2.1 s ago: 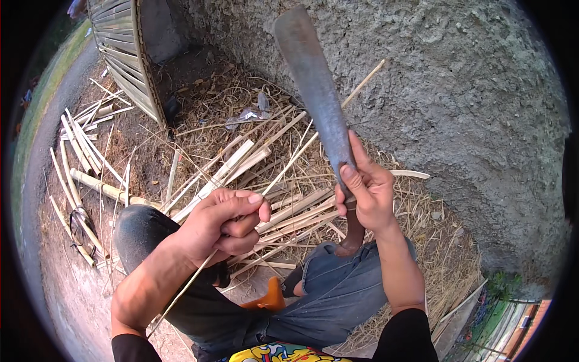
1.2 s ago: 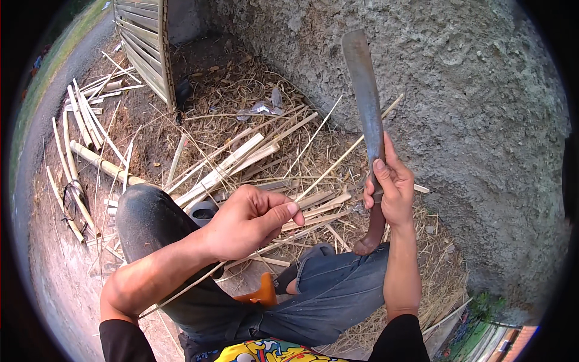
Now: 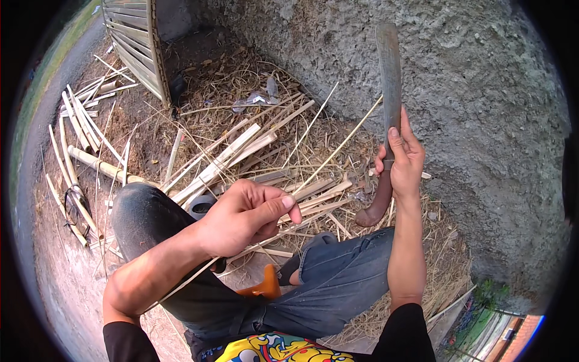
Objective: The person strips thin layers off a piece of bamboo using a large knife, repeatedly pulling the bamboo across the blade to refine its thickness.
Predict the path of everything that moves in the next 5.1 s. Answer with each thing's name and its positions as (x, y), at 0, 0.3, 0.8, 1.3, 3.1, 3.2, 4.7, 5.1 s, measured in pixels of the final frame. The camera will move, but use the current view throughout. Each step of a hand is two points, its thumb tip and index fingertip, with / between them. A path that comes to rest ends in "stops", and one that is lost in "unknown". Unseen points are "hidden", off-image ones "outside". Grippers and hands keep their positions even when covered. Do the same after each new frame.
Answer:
large machete knife with brown handle: (392, 122) (284, 167) (370, 130) (412, 138) (304, 149) (319, 145) (316, 144) (340, 141)
left hand: (294, 195)/(298, 221) (289, 189)/(290, 212) (289, 203)/(290, 225) (292, 203)/(291, 208) (286, 200)/(289, 197) (287, 200)/(290, 198) (282, 204)/(286, 213) (290, 199)/(293, 210)
right hand: (390, 128)/(395, 107) (329, 194)/(319, 160) (375, 149)/(376, 121) (389, 143)/(393, 128) (320, 183)/(319, 195) (327, 175)/(323, 188) (324, 177)/(313, 188) (334, 168)/(318, 178)

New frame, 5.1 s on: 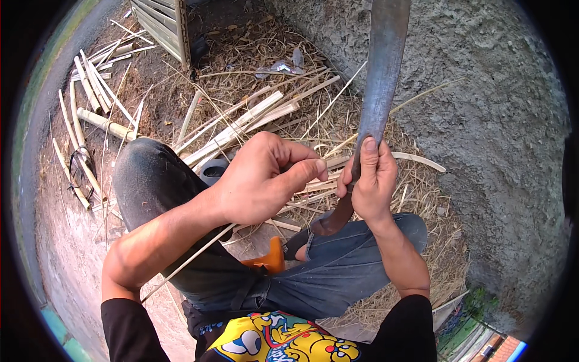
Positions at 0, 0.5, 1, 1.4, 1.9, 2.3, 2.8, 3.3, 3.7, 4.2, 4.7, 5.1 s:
large machete knife with brown handle: (375, 113) (352, 112) (336, 116) (322, 119) (392, 144) (357, 211) (424, 251) (424, 218) (248, 234) (242, 220) (258, 200) (268, 193)
long thin bamboo strip: (324, 157) (316, 153) (316, 152) (313, 154) (323, 209) (303, 229) (282, 249) (288, 242) (256, 224) (258, 216) (254, 225) (257, 218)
left hand: (321, 164)/(321, 177) (320, 153)/(323, 175) (316, 151)/(322, 172) (313, 152)/(317, 176) (290, 235)/(288, 237) unknown
right hand: (367, 139)/(348, 148) (353, 140)/(339, 152) (337, 149)/(323, 163) (331, 145)/(320, 165) (335, 199)/(348, 171) (298, 285)/(307, 236) (370, 252)/(387, 242) (394, 214)/(406, 204) (287, 261)/(281, 233) (276, 262)/(259, 244) (281, 239)/(264, 221) (295, 226)/(279, 207)

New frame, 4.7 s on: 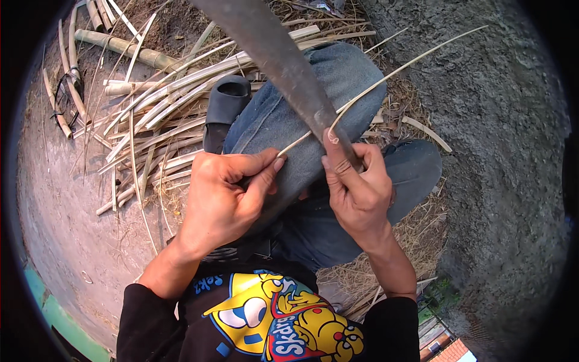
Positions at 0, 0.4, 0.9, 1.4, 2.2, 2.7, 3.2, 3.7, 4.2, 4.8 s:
large machete knife with brown handle: (312, 109) (327, 103) (442, 65) (490, 95) (354, 90) (450, 66) (462, 100) (361, 81) (437, 69) (371, 82)
long thin bamboo strip: (303, 138) (300, 132) (281, 138) (270, 127) (300, 141) (280, 147) (283, 121) (287, 143) (264, 149) (285, 139)
left hand: (277, 165)/(279, 160) (242, 177)/(245, 171) (175, 197)/(179, 202) (141, 201)/(146, 198) (260, 174)/(266, 183) (172, 210)/(175, 213) (224, 178)/(231, 165) (227, 188)/(240, 170) (165, 210)/(169, 204) (216, 186)/(225, 172)
right hand: (324, 163)/(322, 132) (342, 150)/(341, 120) (421, 99)/(432, 76) (479, 108)/(485, 100) (348, 157)/(352, 124) (439, 87)/(445, 73) (433, 135)/(447, 114) (355, 143)/(362, 109) (430, 95)/(439, 77) (367, 145)/(381, 113)

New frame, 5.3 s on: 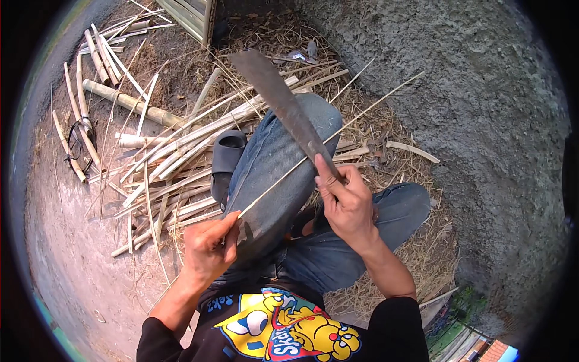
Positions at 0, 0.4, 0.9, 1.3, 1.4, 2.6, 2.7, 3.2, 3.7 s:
large machete knife with brown handle: (310, 143) (394, 103) (349, 174) (316, 207) stops
long thin bamboo strip: (280, 180) (270, 184) (99, 59) (347, 154) (358, 175) (338, 117) (338, 114) (338, 112) (327, 139)
left hand: (231, 222)/(236, 214) (208, 230)/(212, 225) (111, 158)/(104, 141) (236, 161)/(250, 148) (246, 168)/(258, 156) (160, 102)/(156, 88) (168, 112)/(161, 93) (184, 121)/(176, 100) (154, 96)/(160, 86)
right hand: (317, 181)/(314, 154) (392, 135)/(398, 117) (367, 218)/(370, 198) (435, 200)/(470, 188) (451, 199)/(477, 189) (415, 224)/(425, 223) (405, 230)/(419, 225) (395, 231)/(413, 224) (423, 223)/(434, 218)

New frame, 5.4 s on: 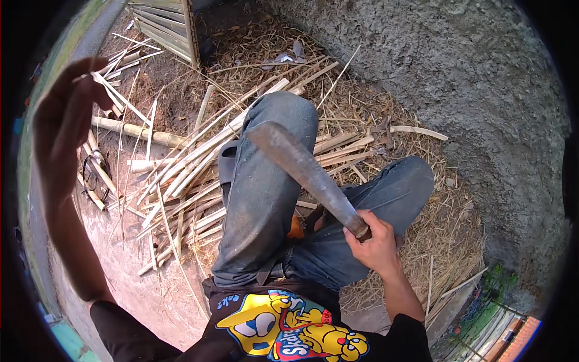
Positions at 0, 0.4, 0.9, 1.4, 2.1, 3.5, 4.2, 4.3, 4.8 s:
large machete knife with brown handle: (326, 190) (289, 187) (231, 210) (278, 137) (320, 95) (247, 189) (253, 173) (227, 222) (242, 195)
long thin bamboo strip: (90, 74) (277, 161) (278, 178) (278, 181) (269, 191) (279, 178) (282, 181) (280, 182) (284, 172)
left hand: (87, 82)/(103, 61) (245, 215)/(257, 217) (244, 227)/(256, 233) (236, 240)/(244, 247) (209, 259)/(214, 268) (243, 235)/(248, 230) (252, 232)/(257, 230) stops
right hand: (346, 230)/(353, 212) (317, 239)/(321, 202) (275, 237)/(259, 214) (289, 185)/(286, 154) (328, 136)/(331, 109) (281, 215)/(272, 189) (275, 226)/(266, 198) (270, 243)/(257, 218) (275, 230)/(264, 203)

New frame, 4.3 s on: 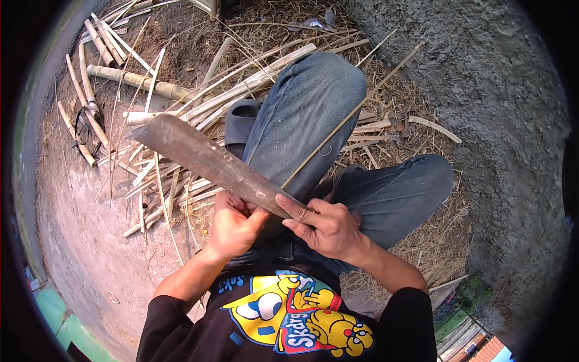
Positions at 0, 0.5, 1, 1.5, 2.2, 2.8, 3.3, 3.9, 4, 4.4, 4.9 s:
large machete knife with brown handle: (249, 186) (272, 158) (326, 99) (413, 59) (391, 66) (439, 95) (429, 104) (514, 83) (507, 71) (517, 72) (511, 61)
long thin bamboo strip: (317, 151) (323, 142) (304, 146) (303, 155) (333, 132) (252, 27) outside outside outside outside outside
left hand: (273, 202)/(277, 201) (274, 201)/(277, 198) (243, 211)/(247, 208) (222, 222)/(225, 221) (293, 162)/(278, 168) (237, 40)/(231, 42) outside (470, 3)/(467, 0) (470, 4)/(467, 2) outside outside
right hand: (294, 216)/(287, 186) (302, 202)/(298, 172) (343, 146)/(348, 115) (404, 94)/(409, 74) (355, 102)/(394, 68) (417, 131)/(437, 102) (419, 128)/(431, 105) (501, 93)/(495, 87) (497, 85)/(490, 80) (504, 77)/(498, 71) (501, 75)/(494, 69)

